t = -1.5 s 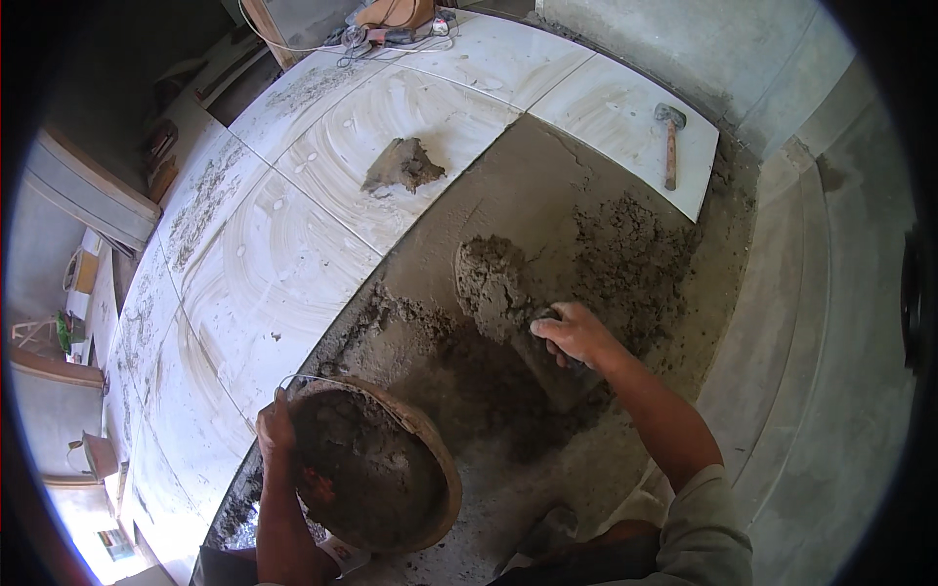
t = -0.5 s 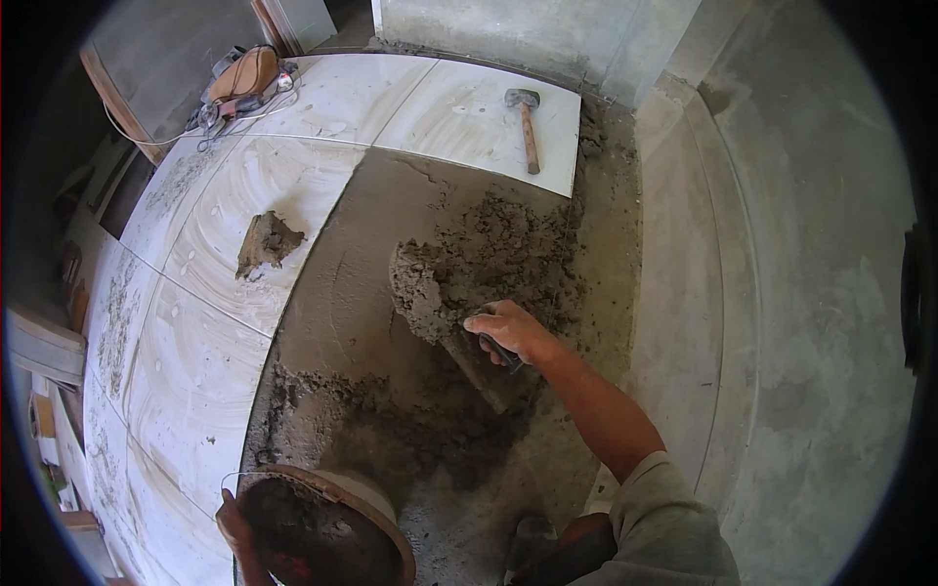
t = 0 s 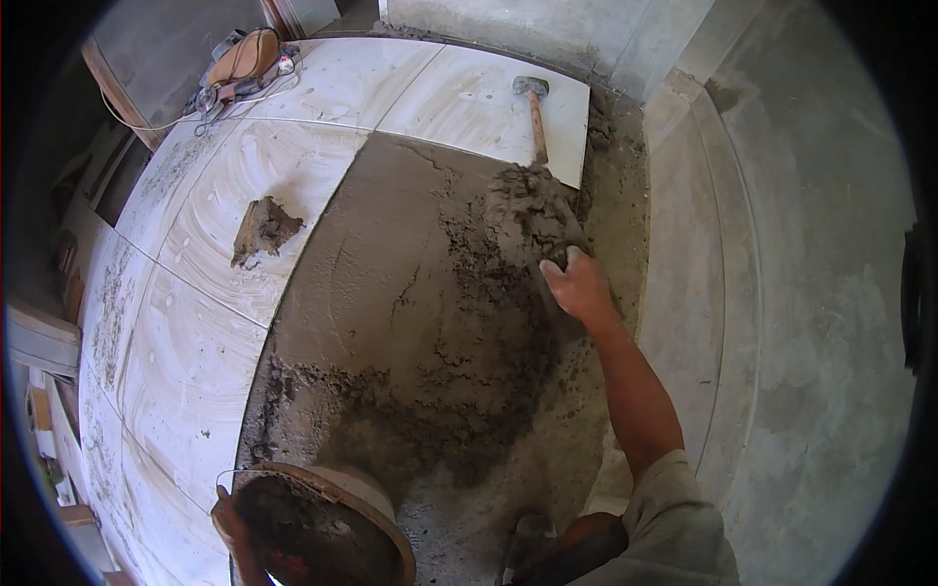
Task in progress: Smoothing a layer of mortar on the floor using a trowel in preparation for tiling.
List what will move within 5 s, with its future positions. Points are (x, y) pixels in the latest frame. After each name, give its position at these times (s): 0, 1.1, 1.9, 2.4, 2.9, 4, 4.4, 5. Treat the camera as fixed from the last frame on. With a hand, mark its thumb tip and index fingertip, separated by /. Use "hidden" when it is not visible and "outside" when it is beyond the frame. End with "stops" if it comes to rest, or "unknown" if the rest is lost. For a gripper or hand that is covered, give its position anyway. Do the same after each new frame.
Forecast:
rectangular mortar trowel: (548, 252) (533, 245) (489, 284) (484, 284) (465, 263) (495, 273) (506, 296) (560, 263)
round mortar bucket with wire handle: (322, 530) (323, 531) (318, 532) (320, 533) (313, 533) (312, 545) (306, 542) (315, 533)
right hand: (547, 263)/(567, 265) (527, 251)/(549, 248) (486, 289)/(506, 283) (478, 284)/(497, 281) (449, 272)/(470, 266) (494, 260)/(510, 280) (509, 310)/(532, 301) (558, 252)/(577, 262)

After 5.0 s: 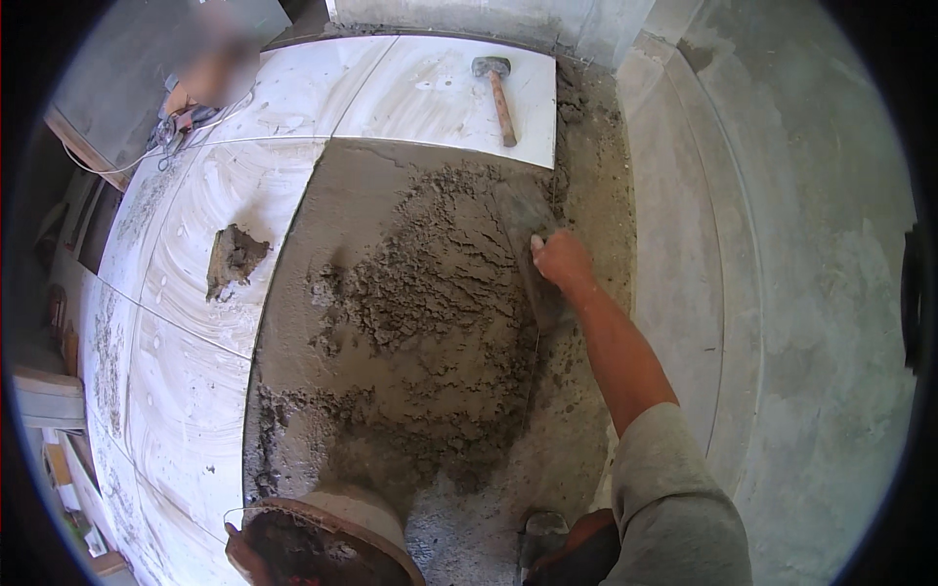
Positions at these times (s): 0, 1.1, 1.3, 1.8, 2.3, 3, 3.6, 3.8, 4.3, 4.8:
rectangular mortar trowel: (536, 249) (389, 278) (370, 307) (343, 372) (376, 266) (346, 371) (372, 236) (351, 270) (374, 387) (441, 351)
round mortar bucket with wire handle: (328, 554) (344, 569) (343, 566) (340, 560) (345, 556) (345, 555) (349, 561) (349, 564) (339, 558) (338, 552)
right hand: (533, 239)/(555, 246) (386, 265)/(411, 254) (364, 296)/(386, 286) (339, 388)/(354, 369) (366, 263)/(390, 247) (342, 391)/(358, 367) (360, 222)/(385, 204) (338, 257)/(365, 237) (375, 407)/(392, 389) (441, 347)/(463, 335)

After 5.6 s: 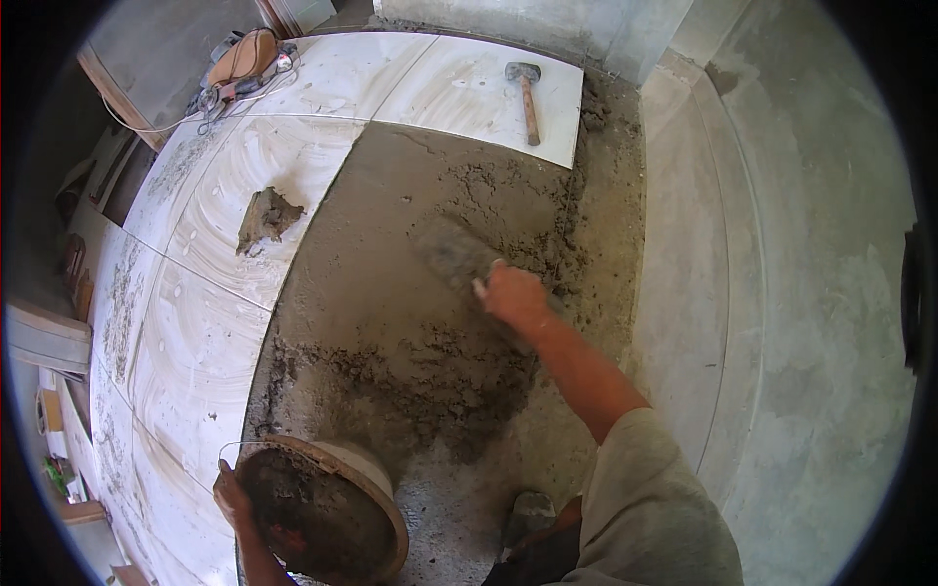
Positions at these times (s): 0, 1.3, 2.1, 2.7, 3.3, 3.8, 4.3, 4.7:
rectangular mortar trowel: (482, 278) (439, 227) (518, 231) (507, 414) (383, 430) (364, 455) (384, 469) (430, 408)
round mortar bucket with wire handle: (319, 510) (316, 512) (313, 520) (319, 498) (342, 490) (348, 495) (360, 486) (330, 494)
left hand: (216, 461)/(236, 479) (219, 464)/(235, 482) (214, 465)/(232, 486) (219, 449)/(234, 465) (239, 455)/(240, 452) (255, 433)/(259, 433) (261, 435)/(261, 439) (233, 439)/(244, 458)
right hand: (480, 284)/(503, 276) (431, 229)/(454, 222) (514, 219)/(528, 241) (509, 427)/(531, 421) (427, 452)/(432, 423) (379, 473)/(390, 449) (387, 491)/(402, 461) (454, 431)/(476, 396)

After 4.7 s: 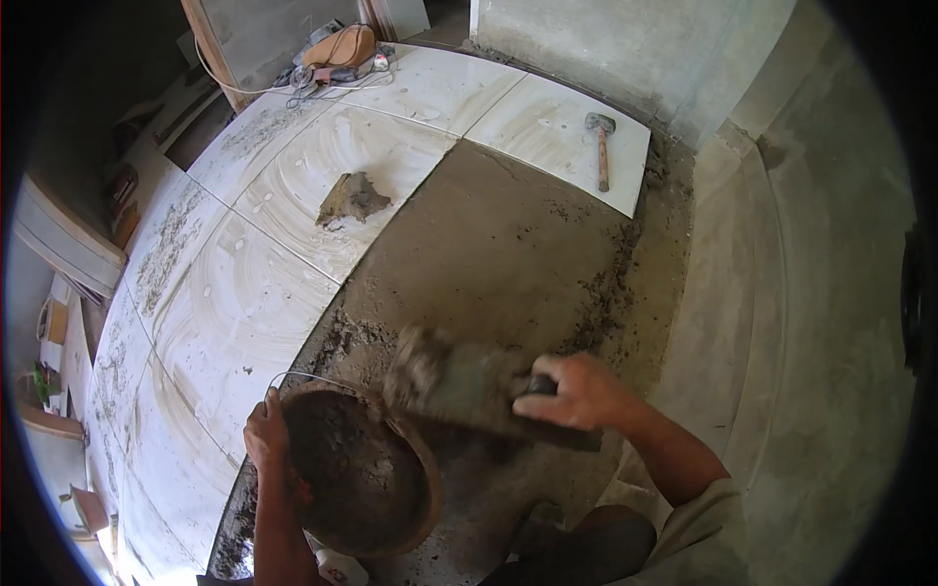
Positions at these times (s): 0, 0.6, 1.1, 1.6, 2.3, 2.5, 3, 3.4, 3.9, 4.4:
rectangular mortar trowel: (501, 391) (530, 184) (517, 187) (504, 187) (501, 211) (492, 207) (463, 292) (424, 380) (455, 455) (417, 475)
left hand: (273, 392)/(276, 415) (273, 398)/(275, 417) (271, 402)/(276, 419) (272, 410)/(277, 419) (272, 408)/(276, 421) (270, 411)/(272, 419) (271, 400)/(274, 419) (279, 386)/(275, 398) (288, 379)/(278, 398) (288, 380)/(282, 396)
right hand: (522, 412)/(541, 389) (518, 207)/(530, 197) (515, 188)/(533, 183) (504, 177)/(519, 182) (502, 200)/(517, 206) (497, 190)/(512, 205) (467, 284)/(485, 283) (457, 390)/(483, 369) (451, 484)/(463, 470) (407, 511)/(422, 499)

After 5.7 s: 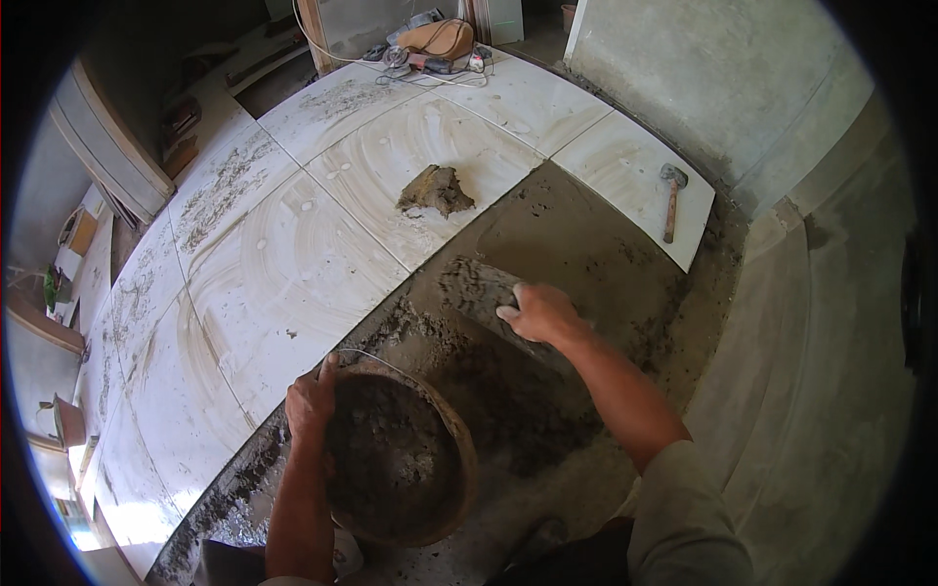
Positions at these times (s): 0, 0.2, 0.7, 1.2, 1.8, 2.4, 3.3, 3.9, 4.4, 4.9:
rectangular mortar trowel: (510, 306) (539, 272) (488, 314) (520, 332) (432, 435) (428, 455) (564, 282) (575, 285) (517, 301) (539, 291)
left hand: (330, 360)/(316, 375) (330, 358)/(317, 376) (333, 358)/(320, 374) (334, 350)/(316, 375) (336, 355)/(321, 389) (337, 352)/(322, 384) (329, 356)/(321, 381) (326, 357)/(320, 384) (323, 360)/(319, 389) (326, 367)/(319, 397)
right hand: (504, 311)/(525, 307) (528, 289)/(548, 285) (485, 321)/(505, 316) (545, 353)/(571, 341) (432, 465)/(448, 451) (419, 468)/(446, 452) (565, 300)/(581, 290) (579, 287)/(593, 281) (519, 288)/(536, 292) (549, 282)/(569, 279)

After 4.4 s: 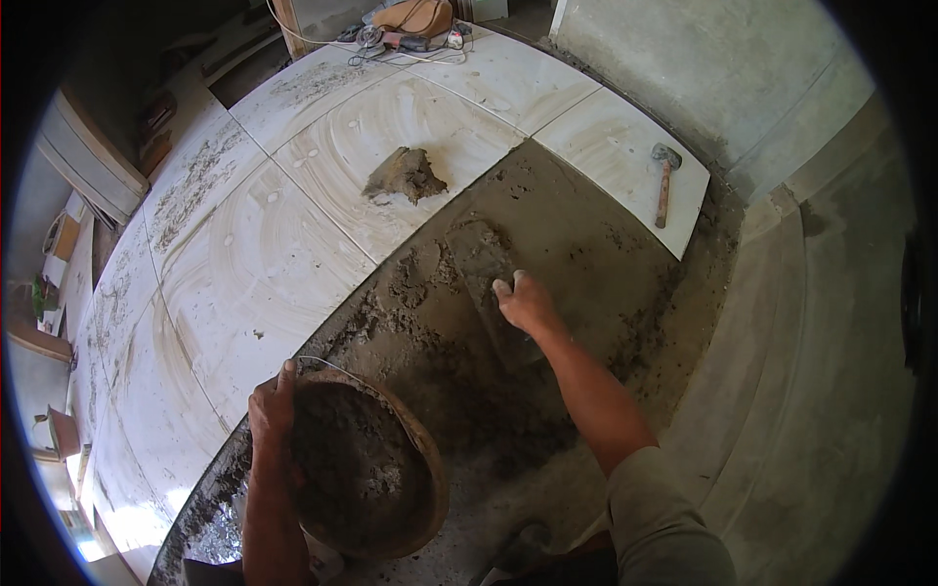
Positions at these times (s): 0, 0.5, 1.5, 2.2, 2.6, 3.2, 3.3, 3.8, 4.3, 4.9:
rectangular mortar trowel: (495, 293) (520, 282) (514, 299) (457, 301) (521, 245) (479, 306) (471, 327) (478, 289) (446, 321) (504, 285)
right hand: (498, 279)/(517, 282) (530, 273)/(553, 268) (522, 288)/(530, 305) (457, 309)/(479, 305) (519, 244)/(540, 243) (478, 314)/(500, 313) (476, 331)/(498, 328) (477, 279)/(496, 273) (444, 329)/(465, 325) (499, 276)/(524, 280)

